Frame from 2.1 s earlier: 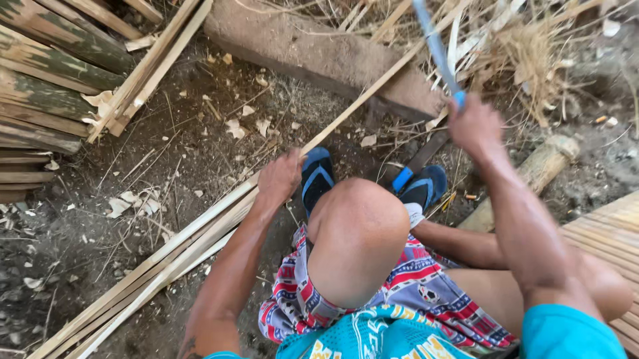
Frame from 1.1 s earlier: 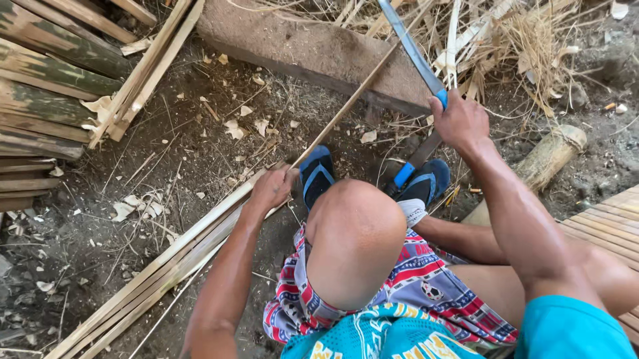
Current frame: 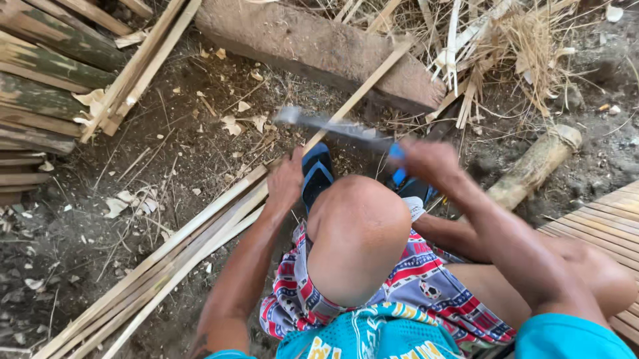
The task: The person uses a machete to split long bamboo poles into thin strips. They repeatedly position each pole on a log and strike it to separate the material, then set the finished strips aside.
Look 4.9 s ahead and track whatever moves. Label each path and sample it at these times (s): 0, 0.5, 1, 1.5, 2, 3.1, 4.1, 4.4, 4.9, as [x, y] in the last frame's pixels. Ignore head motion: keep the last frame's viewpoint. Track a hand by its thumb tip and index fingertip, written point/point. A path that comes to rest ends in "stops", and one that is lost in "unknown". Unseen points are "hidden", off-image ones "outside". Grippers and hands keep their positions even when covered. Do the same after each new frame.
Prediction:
machete with blue handle: [351, 133] [332, 133] [327, 148] [427, 57] [354, 80] [373, 97] [399, 65] [333, 116] [341, 113]
long thin bamboo strip: [275, 184] [274, 183] [268, 198] [255, 195] [256, 168] [261, 70] [309, 148] [316, 137] [303, 151]
left hand: [296, 161]/[297, 149] [302, 158]/[296, 158] [294, 169]/[294, 163] [278, 164]/[280, 154] [269, 144]/[286, 144] [266, 130]/[269, 133] [300, 164]/[302, 159] [316, 150]/[321, 144] [288, 172]/[284, 172]
right hand: [401, 152]/[415, 150] [370, 164]/[389, 157] [376, 166]/[393, 159] [426, 106]/[436, 110] [378, 116]/[390, 122] [387, 135]/[381, 150] [421, 106]/[439, 111] [371, 153]/[390, 151] [378, 151]/[397, 147]

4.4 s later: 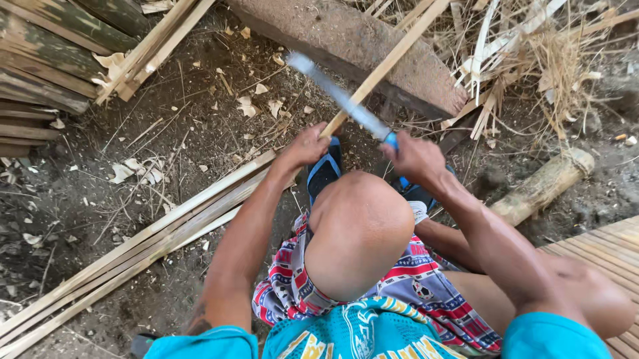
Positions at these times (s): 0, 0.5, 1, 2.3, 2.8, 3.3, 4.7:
machete with blue handle: [351, 107] [360, 105] [386, 87] [432, 67] [380, 90] [396, 72] [403, 78]
long thin bamboo strip: [332, 127] [317, 138] [318, 136] [315, 137] [309, 143] [318, 139] [292, 156]
left hand: [329, 139]/[335, 134] [299, 158]/[295, 157] [305, 150]/[303, 147] [302, 155]/[298, 154] [300, 157]/[297, 156] [347, 101]/[348, 104] [308, 150]/[299, 149]
right hand: [385, 148]/[404, 149] [392, 147]/[411, 146] [406, 135]/[426, 138] [445, 117]/[461, 122] [410, 130]/[427, 130] [409, 114]/[422, 122] [428, 128]/[447, 125]

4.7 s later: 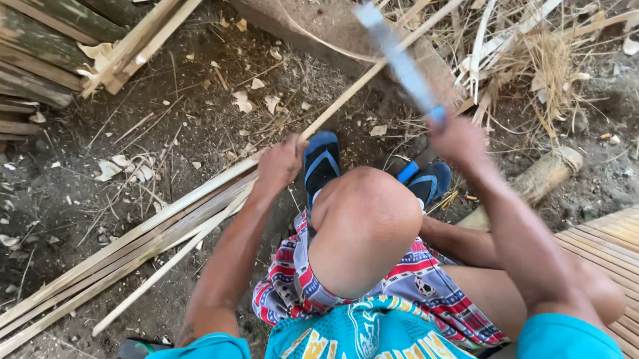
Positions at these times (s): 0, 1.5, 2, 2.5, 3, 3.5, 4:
machete with blue handle: [404, 70] [448, 65] [378, 95] [454, 56] [488, 52] [475, 48] [346, 116]
left hand: [306, 144]/[297, 142] [288, 156]/[278, 164] [305, 147]/[298, 151] [334, 125]/[333, 130] [303, 151]/[301, 144] [305, 146]/[302, 142] [320, 138]/[316, 131]
right hand: [430, 122]/[448, 119] [457, 110]/[472, 117] [403, 150]/[418, 148] [452, 94]/[462, 104] [474, 88]/[491, 98] [469, 88]/[481, 98] [393, 148]/[411, 147]

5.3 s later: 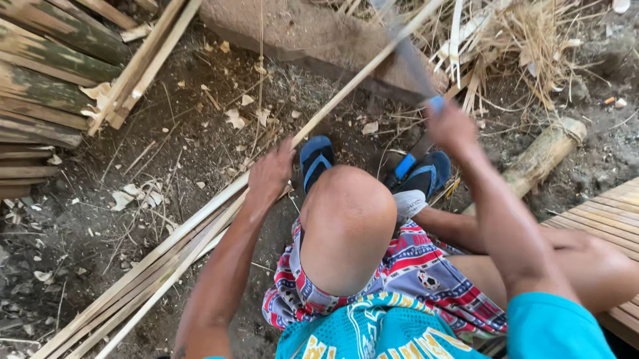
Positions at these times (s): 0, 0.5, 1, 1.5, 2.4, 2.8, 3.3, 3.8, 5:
machete with blue handle: [412, 62] [351, 87] [405, 56] [381, 90] [383, 28] [382, 21] [374, 31] [366, 34] [368, 37]
long thin bamboo strip: [275, 162] [285, 155] [204, 147] [66, 48] outside outside outside outside outside
left hand: [293, 146]/[290, 133] [300, 144]/[301, 146] [232, 126]/[242, 106] [179, 50]/[121, 13] outside outside outside outside outside
right hand: [424, 101]/[441, 103] [395, 126]/[414, 123] [418, 102]/[428, 107] [389, 130]/[401, 131] [389, 133]/[401, 102] [386, 108]/[395, 95] [379, 91]/[385, 89] [377, 102]/[381, 95] [371, 77]/[381, 76]

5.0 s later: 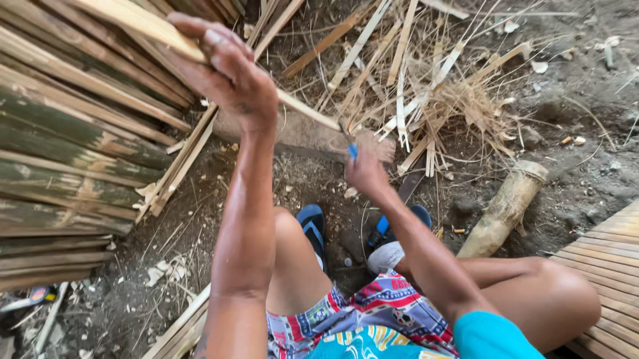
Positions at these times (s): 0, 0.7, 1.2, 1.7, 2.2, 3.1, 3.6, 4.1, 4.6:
machete with blue handle: [341, 125] [357, 150] [358, 141] [337, 127] [359, 142] [346, 114] [344, 118] [323, 106] [332, 115]
long thin bamboo strip: [230, 68] [234, 45] [223, 68] [242, 62] [259, 75] [262, 43] [274, 50] [276, 56] [278, 69]
left hand: [209, 36]/[201, 15] [197, 20]/outside [177, 51]/[208, 41] [172, 40]/[222, 40] [188, 34]/[233, 41] [211, 25]/[245, 15] [217, 24]/[248, 31] [238, 22]/[257, 21] [226, 17]/[251, 47]
right hand: [348, 154]/[358, 152] [360, 176]/[367, 175] [360, 170]/[361, 183] [344, 170]/[343, 179] [367, 171]/[368, 186] [366, 166]/[362, 184] [355, 173]/[352, 188] [350, 171]/[345, 185] [352, 168]/[351, 181]

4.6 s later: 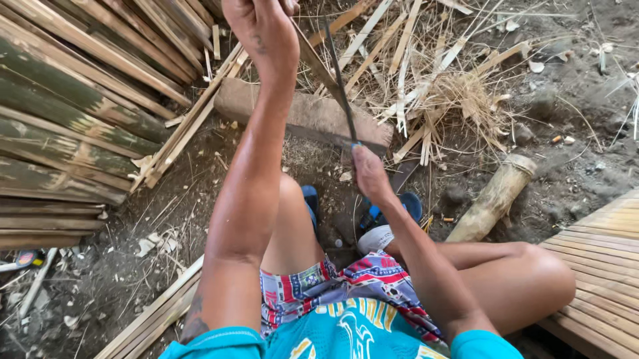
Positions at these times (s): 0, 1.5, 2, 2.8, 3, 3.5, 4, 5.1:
machete with blue handle: [342, 95] [351, 109] [330, 108] [335, 115] [324, 121] [334, 124] [302, 132] [268, 104]
long thin bamboo strip: [298, 35] [161, 104] [169, 218] [171, 238] [179, 234] [201, 271] [204, 307] [166, 293]
left hand: outside/[272, 8] [231, 100]/[230, 87] [233, 185]/[250, 198] [216, 191]/[217, 187] [282, 174]/[276, 160] [308, 167]/[312, 160] [303, 205]/[301, 205] [211, 120]/[210, 118]
right hand: [357, 150]/[354, 164] [354, 151]/[365, 143] [341, 153]/[353, 145] [345, 159]/[354, 151] [342, 164]/[351, 155] [348, 168]/[356, 158] [330, 182]/[340, 171] [285, 144]/[293, 136]

